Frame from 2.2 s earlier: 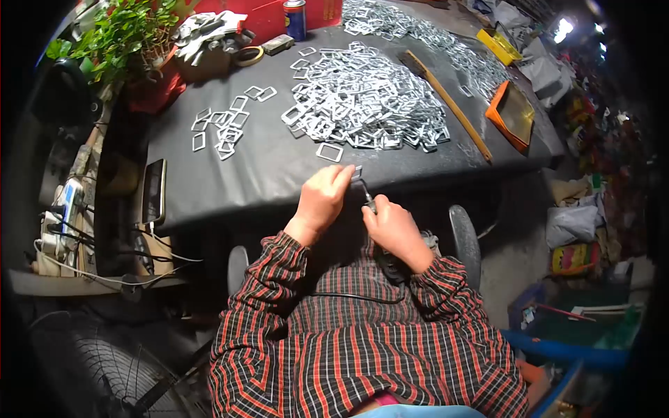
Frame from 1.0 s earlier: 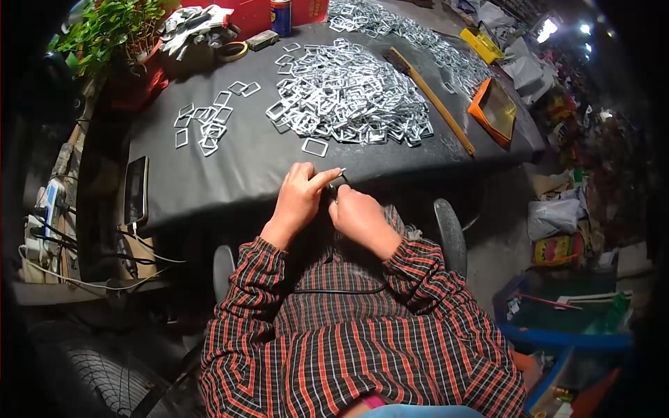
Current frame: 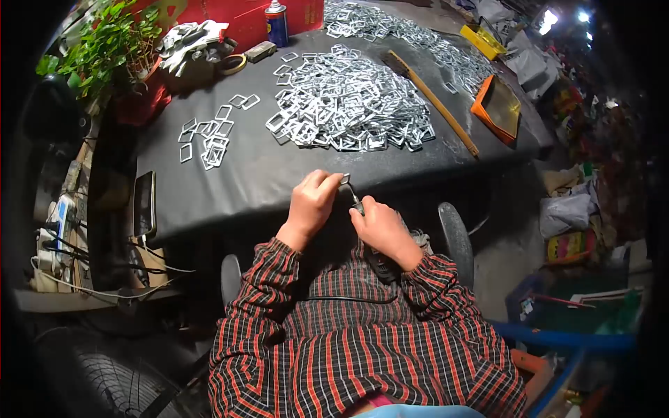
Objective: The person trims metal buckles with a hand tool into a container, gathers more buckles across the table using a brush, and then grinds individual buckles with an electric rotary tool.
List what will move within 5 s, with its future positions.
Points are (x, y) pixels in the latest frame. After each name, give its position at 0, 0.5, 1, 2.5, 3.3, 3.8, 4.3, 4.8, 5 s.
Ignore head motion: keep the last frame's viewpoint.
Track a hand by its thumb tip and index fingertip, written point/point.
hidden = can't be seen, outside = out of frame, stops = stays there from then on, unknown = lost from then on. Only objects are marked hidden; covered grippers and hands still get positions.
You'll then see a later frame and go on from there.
black electric rotary tool: (372, 238) (369, 232) hidden (367, 235) (357, 226) (374, 238) (372, 242) (368, 227) (369, 226)
silver rectangular buckle: (343, 179) (343, 183) (342, 184) (230, 151) stops
silver rectangular buckle: hidden hidden hidden (301, 167) (301, 167) (301, 167) (324, 169) (345, 185) (345, 184)
left hand: (332, 185)/(339, 173) (327, 194)/(342, 180) (323, 197)/(340, 181) (326, 193)/(339, 181) (320, 197)/(335, 182) (296, 178)/(300, 160) (317, 177)/(321, 164) (329, 195)/(344, 181) (328, 195)/(344, 181)

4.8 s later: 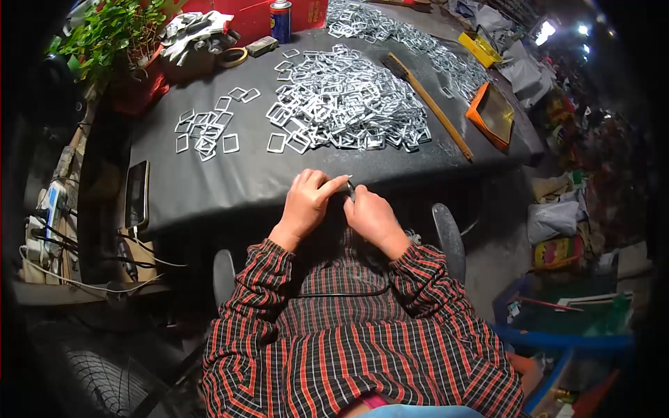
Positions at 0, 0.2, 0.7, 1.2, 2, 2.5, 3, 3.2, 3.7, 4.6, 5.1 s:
black electric rotary tool: (365, 224) (366, 223) (360, 228) (372, 238) (361, 224) (357, 221) (368, 235) (370, 239) (370, 240) (365, 227) (361, 224)
silver rectangular buckle: (276, 143) (276, 143) (276, 143) (300, 155) (342, 177) (341, 178) (321, 170) hidden hidden hidden hidden
silver rectangular buckle: hidden hidden hidden hidden hidden hidden hidden hidden (317, 161) (345, 181) (344, 180)
left hand: (328, 191)/(345, 177) (327, 190)/(344, 178) (325, 191)/(343, 178) (270, 149)/(273, 130) (324, 189)/(341, 174) (321, 190)/(340, 174) (304, 179)/(318, 161) (278, 136)/(288, 121) (305, 167)/(312, 157) (325, 191)/(345, 177) (322, 193)/(342, 178)
right hand: (346, 199)/(359, 201) (348, 197)/(361, 199) (333, 207)/(348, 207) (352, 208)/(367, 210) (343, 199)/(356, 200) (338, 200)/(351, 200) (348, 203)/(362, 206) (349, 207)/(363, 211) (351, 208)/(364, 211) (346, 197)/(358, 198) (340, 203)/(354, 205)

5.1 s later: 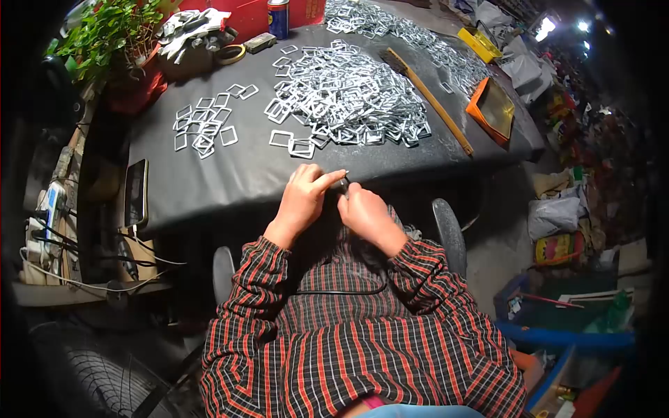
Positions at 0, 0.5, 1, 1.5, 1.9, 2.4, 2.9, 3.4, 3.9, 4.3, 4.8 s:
black electric rotary tool: (361, 219) (372, 235) (365, 226) (367, 219) (360, 222) (373, 234) (372, 235) (365, 222) (360, 223) (369, 236) (372, 237)
silver rectangular buckle: (281, 138) (281, 138) (281, 138) (281, 138) (281, 138) (281, 138) (281, 138) (281, 138) (281, 138) (281, 138) (310, 156)
silver rectangular buckle: (301, 147) (301, 147) (343, 175) (344, 176) (342, 175) hidden hidden hidden hidden hidden hidden
silver rectangular buckle: (302, 150) (302, 150) (302, 150) (302, 150) (302, 150) (302, 150) (342, 173) (344, 178) (343, 179) (319, 166) (228, 147)
left hand: (320, 188)/(341, 173) (290, 150)/(296, 138) (326, 184)/(341, 170) (326, 185)/(341, 173) (323, 186)/(339, 173) (282, 146)/(294, 127) (325, 180)/(336, 165) (325, 187)/(341, 175) (324, 188)/(341, 177) (303, 174)/(317, 158) (313, 157)/(317, 146)
right hand: (339, 199)/(353, 200) (351, 204)/(365, 207) (346, 199)/(359, 202) (346, 191)/(359, 192) (331, 202)/(345, 201) (351, 200)/(364, 203) (351, 202)/(365, 206) (345, 194)/(358, 196) (332, 204)/(346, 203) (348, 201)/(362, 204) (352, 203)/(365, 207)

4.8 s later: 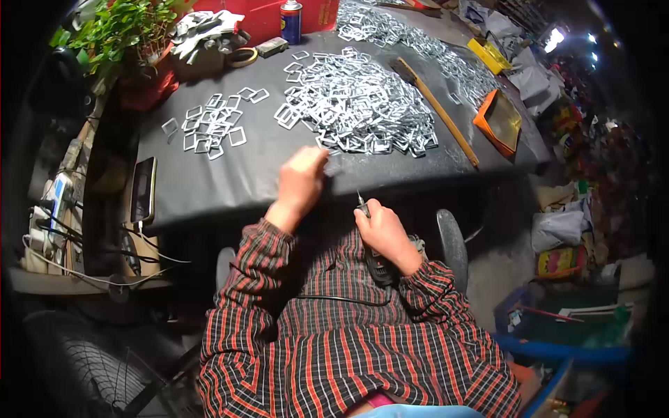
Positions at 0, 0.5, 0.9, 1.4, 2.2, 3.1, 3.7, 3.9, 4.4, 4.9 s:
black electric rotary tool: (375, 245) (370, 232) (367, 229) (372, 237) (377, 245) (367, 228) (359, 230) (361, 229) (374, 245) (366, 235)
silver rectangular buckle: (319, 164) (349, 186) (350, 185) (343, 181) hidden hidden hidden hidden hidden hidden
silver rectangular buckle: (237, 149) (167, 134) stops
silver rectangular buckle: hidden hidden hidden hidden (304, 147) (347, 183) (345, 183) (345, 184) hidden hidden
silver rectangular buckle: hidden hidden hidden hidden (309, 151) (309, 151) (309, 151) (309, 151) (308, 148) (342, 180)
left hand: (321, 163)/(325, 153) (333, 193)/(350, 182) (331, 194)/(348, 184) (323, 187)/(337, 172) (300, 148)/(296, 145) (329, 194)/(342, 181) (325, 194)/(341, 182) (326, 195)/(340, 182) (299, 150)/(304, 138) (329, 190)/(342, 177)
right hand: (357, 211)/(370, 215) (350, 202)/(363, 204) (346, 205)/(360, 206) (355, 208)/(368, 212) (362, 213)/(374, 218) (347, 202)/(359, 204) (335, 210)/(348, 211) (340, 207)/(351, 208) (354, 211)/(368, 216) (346, 207)/(359, 209)

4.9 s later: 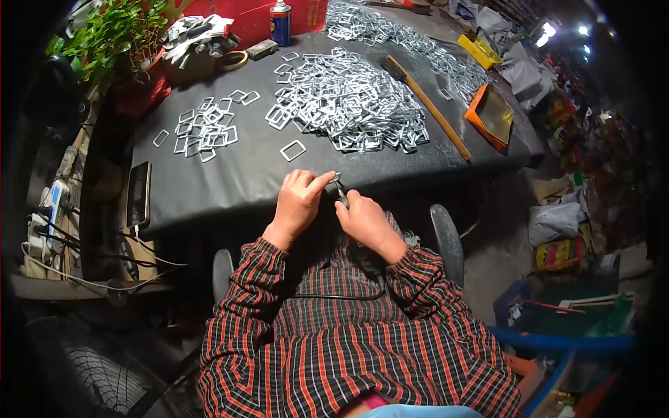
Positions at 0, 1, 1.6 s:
left hand: (320, 188)/(332, 174) (313, 192)/(331, 177) (290, 151)/(290, 144)

